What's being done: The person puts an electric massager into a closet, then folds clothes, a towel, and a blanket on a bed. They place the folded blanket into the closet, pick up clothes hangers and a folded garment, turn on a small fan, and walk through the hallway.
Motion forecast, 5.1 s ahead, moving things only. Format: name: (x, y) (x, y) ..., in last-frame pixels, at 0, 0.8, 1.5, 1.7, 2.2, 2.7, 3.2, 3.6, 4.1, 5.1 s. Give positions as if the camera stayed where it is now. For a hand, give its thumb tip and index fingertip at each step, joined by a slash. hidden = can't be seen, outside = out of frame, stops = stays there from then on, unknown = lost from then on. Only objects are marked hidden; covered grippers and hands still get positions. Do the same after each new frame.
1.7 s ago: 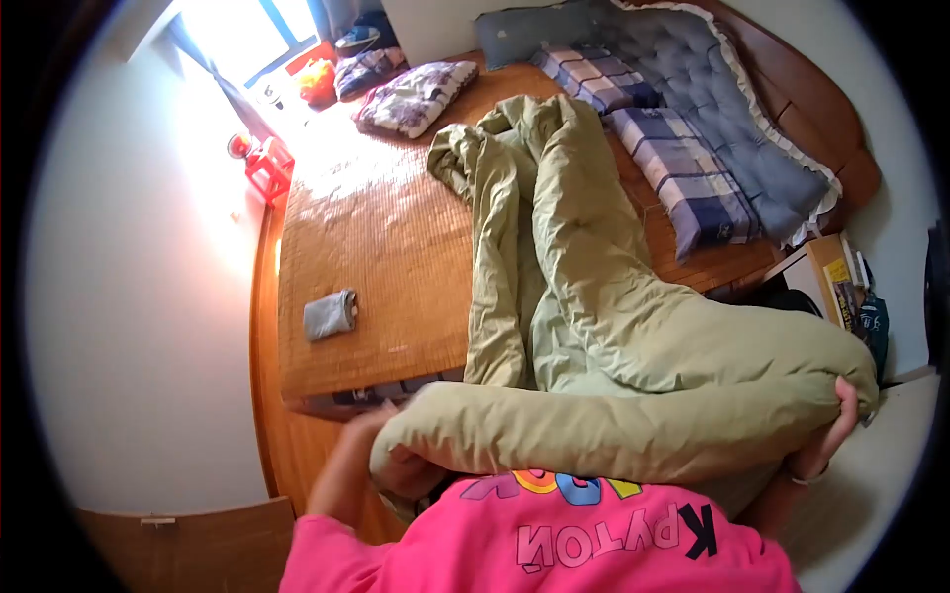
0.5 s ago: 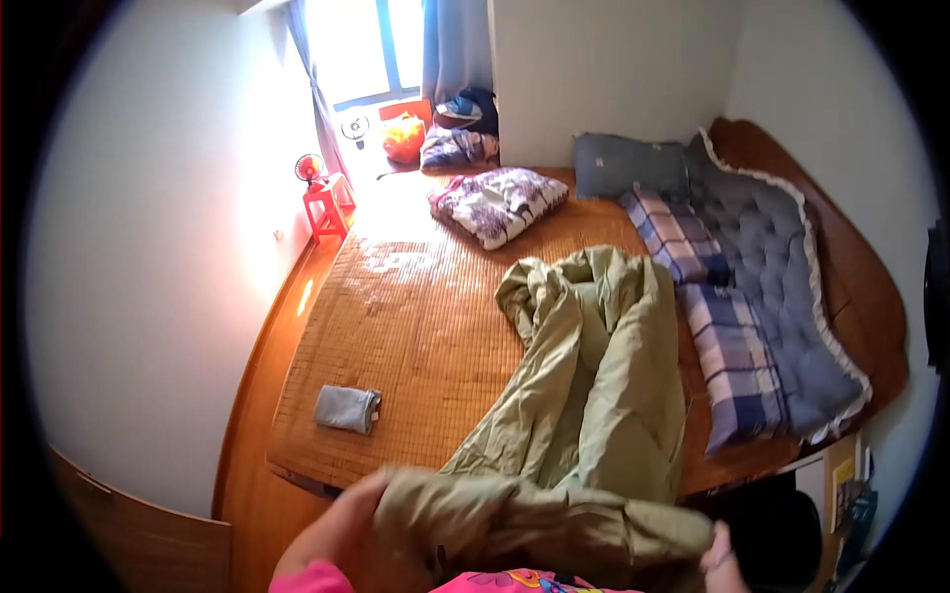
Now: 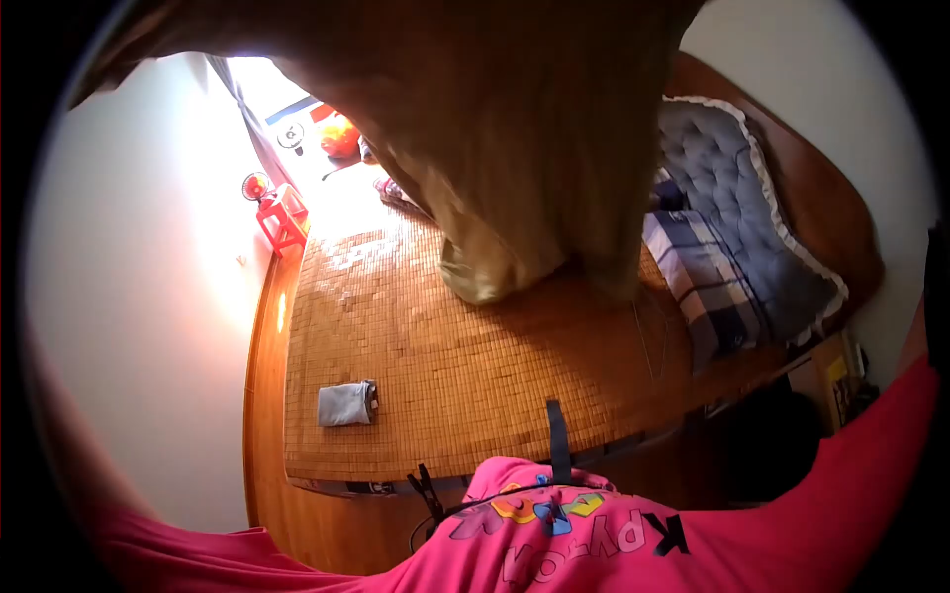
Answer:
olive green blanket: (490, 119) outside (449, 387) (428, 326) (466, 319) (490, 309) (525, 302) (515, 341) (489, 308) (484, 372)

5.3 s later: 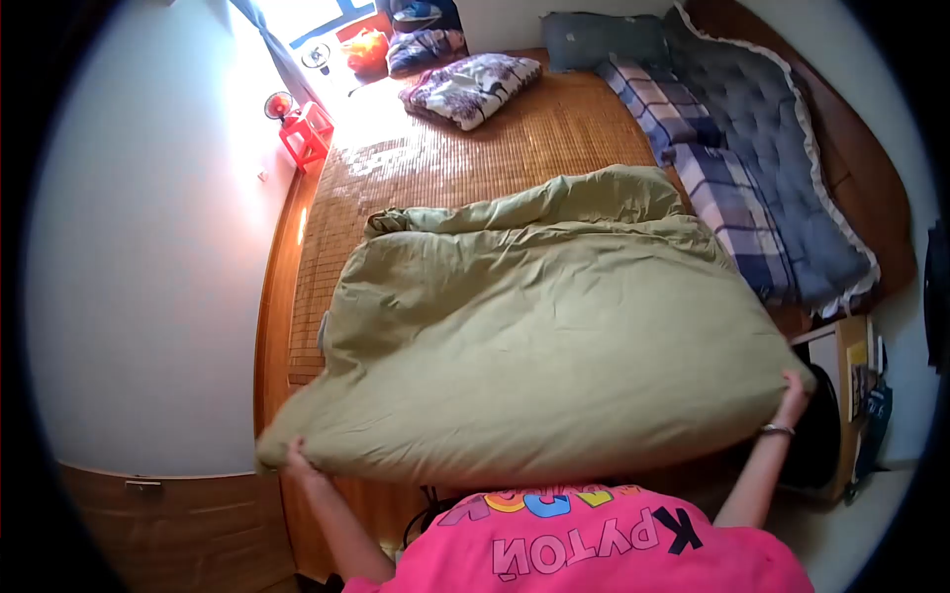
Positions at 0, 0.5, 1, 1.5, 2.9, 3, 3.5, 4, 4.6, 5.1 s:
olive green blanket: (542, 341) (522, 317) (512, 268) (549, 283) (597, 236) (581, 252) (514, 306) (445, 316) (537, 253) (537, 254)
left hand: (298, 433)/(303, 425) (299, 351)/(304, 355) (445, 294)/(427, 271) (453, 309)/(437, 280) (535, 236)/(508, 219) (524, 265)/(498, 244) (388, 366)/(392, 415) (374, 389)/(388, 396) (523, 304)/(505, 278) (502, 320)/(475, 285)
right hand: (790, 369)/(785, 366) (768, 267)/(767, 278) (622, 270)/(642, 255) (695, 317)/(729, 321) (712, 167)/(706, 166) (722, 156)/(717, 154) (532, 261)/(525, 222) (482, 299)/(477, 266) (568, 255)/(572, 242) (510, 255)/(535, 236)

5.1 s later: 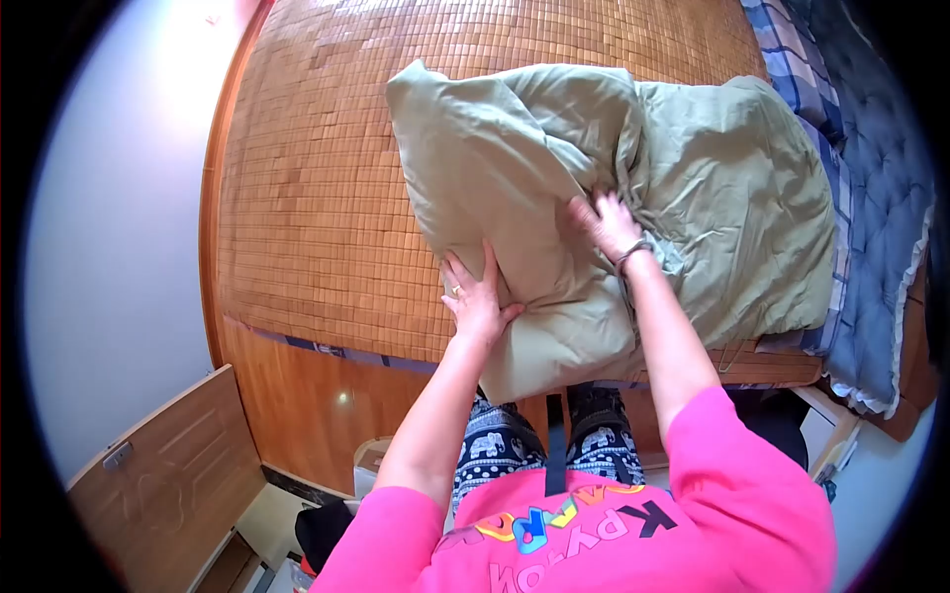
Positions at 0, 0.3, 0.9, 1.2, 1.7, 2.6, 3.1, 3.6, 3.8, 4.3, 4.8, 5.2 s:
olive green blanket: (609, 222) (620, 214) (654, 220) (671, 242) (681, 250) (653, 255) (519, 256) (683, 225) (707, 202) (720, 212) (686, 190) (628, 210)
left hand: (520, 312)/(486, 244) (521, 311)/(460, 245) (524, 254)/(490, 240) (540, 295)/(509, 270) (662, 350)/(654, 273) (461, 385)/(458, 380) (429, 391)/(434, 385) (754, 260)/(752, 261) (728, 274)/(759, 277) (735, 156)/(743, 101) (728, 128)/(739, 88) (532, 205)/(536, 214)
right hand: (565, 215)/(609, 178) (478, 190)/(521, 152) (614, 218)/(671, 185) (577, 309)/(616, 245) (685, 294)/(680, 286) (782, 230)/(785, 203) (485, 282)/(479, 264) (702, 347)/(676, 348) (796, 319)/(788, 313) (659, 370)/(678, 319) (738, 281)/(739, 270) (708, 227)/(686, 227)

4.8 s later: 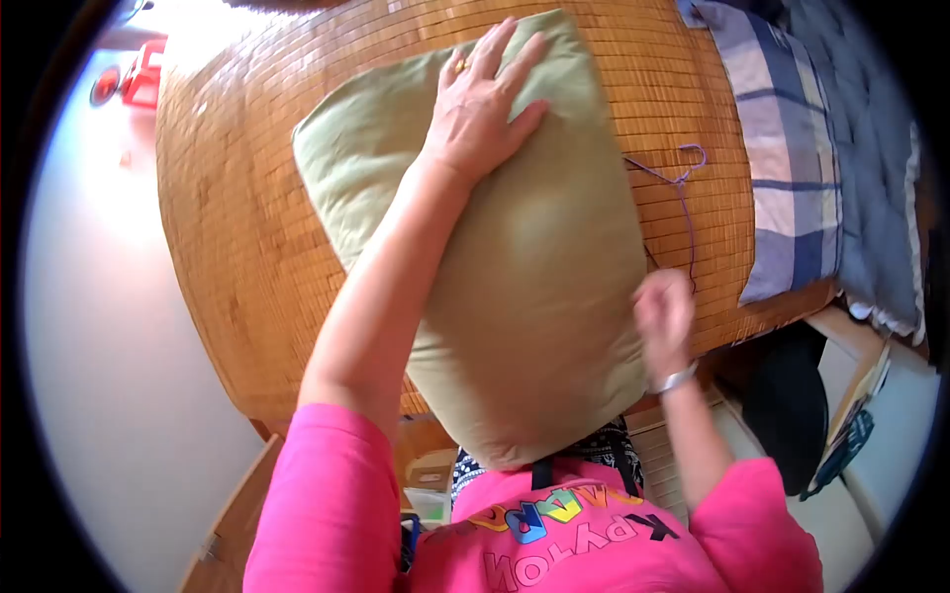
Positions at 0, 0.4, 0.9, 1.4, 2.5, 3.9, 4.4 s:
olive green blanket: (490, 245) (487, 244) (358, 298) outside outside outside hidden
left hand: (541, 109)/(530, 42) (372, 301)/(406, 280) (353, 443)/(370, 384) outside/(528, 591) outside outside outside
right hand: (623, 308)/(638, 278) (600, 218)/(584, 217) (530, 249)/(523, 210) outside/(357, 568) outside outside (678, 396)/(681, 372)

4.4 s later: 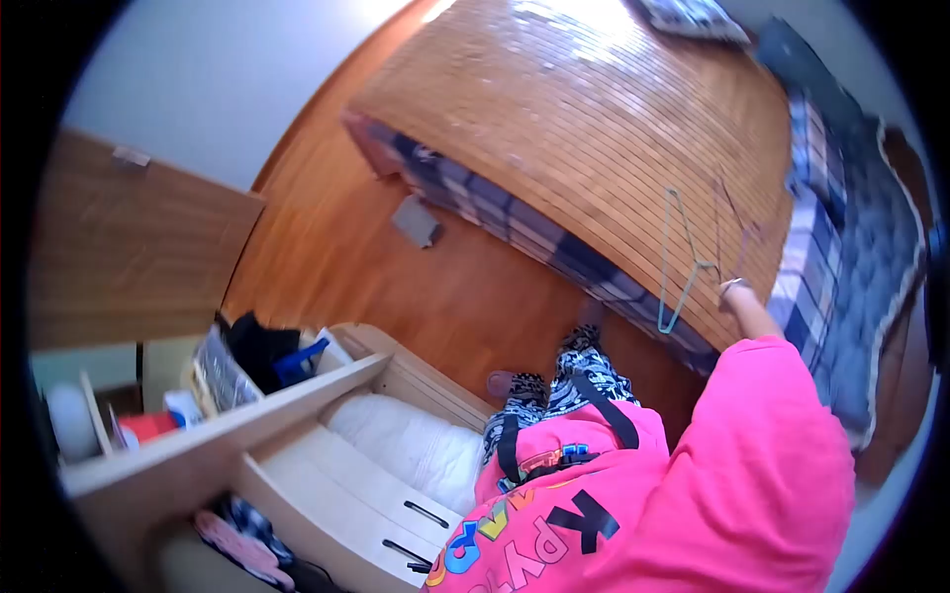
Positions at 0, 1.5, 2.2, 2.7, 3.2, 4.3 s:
folded grey garment: (416, 222) (416, 222) (416, 222) (416, 222) (398, 248) (231, 133)
mint green clothes hanger: (680, 264) (637, 179) (327, 286) (392, 336) (378, 334) hidden
purple clothes hanger: (730, 230) (721, 221) (357, 283) (393, 326) (383, 322) hidden
left hand: (213, 554)/(188, 562) (686, 222)/(675, 233) (377, 248)/(386, 266) (419, 332)/(418, 333) (398, 318)/(393, 320) (205, 109)/(217, 110)
right hand: (717, 313)/(722, 301) (724, 267)/(725, 266) (446, 275)/(441, 273) (401, 237)/(417, 219) (377, 250)/(384, 247) (219, 92)/(233, 85)

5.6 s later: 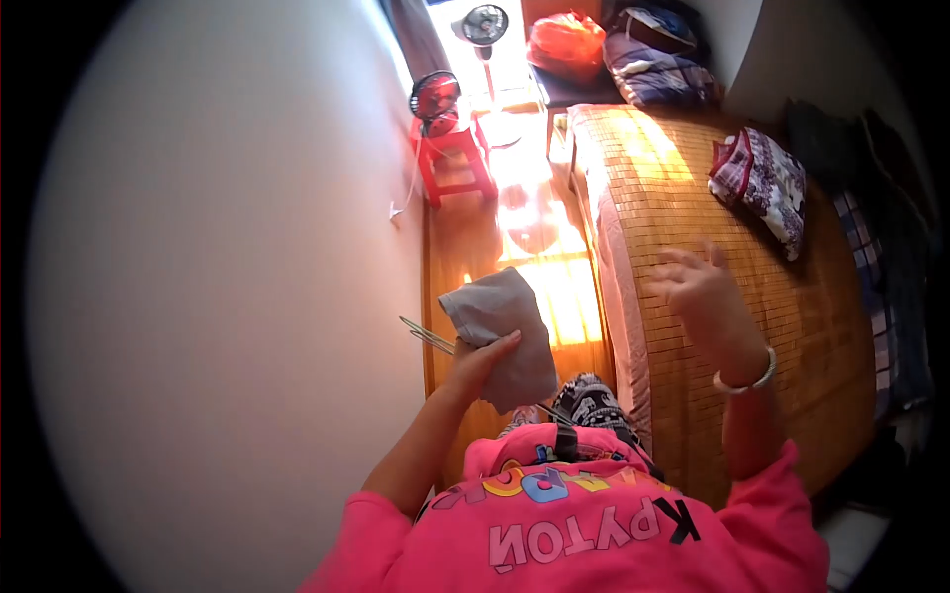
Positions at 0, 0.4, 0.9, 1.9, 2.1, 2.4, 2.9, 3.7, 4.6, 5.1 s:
folded grey garment: (500, 335) (509, 183) (434, 124) (422, 58) (423, 61) (425, 64) (423, 68) (425, 70) (427, 71) (406, 87)
mint green clothes hanger: (430, 337) (456, 190) (404, 144) (387, 86) (387, 91) (390, 98) (389, 106) (390, 109) (394, 110) (381, 124)
purple clothes hanger: hidden hidden hidden (395, 84) (392, 90) (389, 99) (395, 103) (394, 107) (399, 108) (385, 123)
left hand: (518, 337)/(501, 316) (519, 181)/(503, 181) (440, 121)/(431, 131) (438, 73)/(409, 70) (433, 77)/(417, 72) (429, 85)/(423, 75) (430, 87)/(424, 77) (431, 91)/(425, 78) (433, 90)/(427, 80) (424, 91)/(412, 99)
right hand: (672, 314)/(646, 308) outside/(692, 12) (518, 119)/(510, 117) (418, 74)/(419, 78) (408, 79)/(418, 84) (403, 87)/(413, 87) (406, 91)/(412, 92) (404, 87)/(410, 90) (406, 84)/(405, 89) (395, 77)/(387, 83)

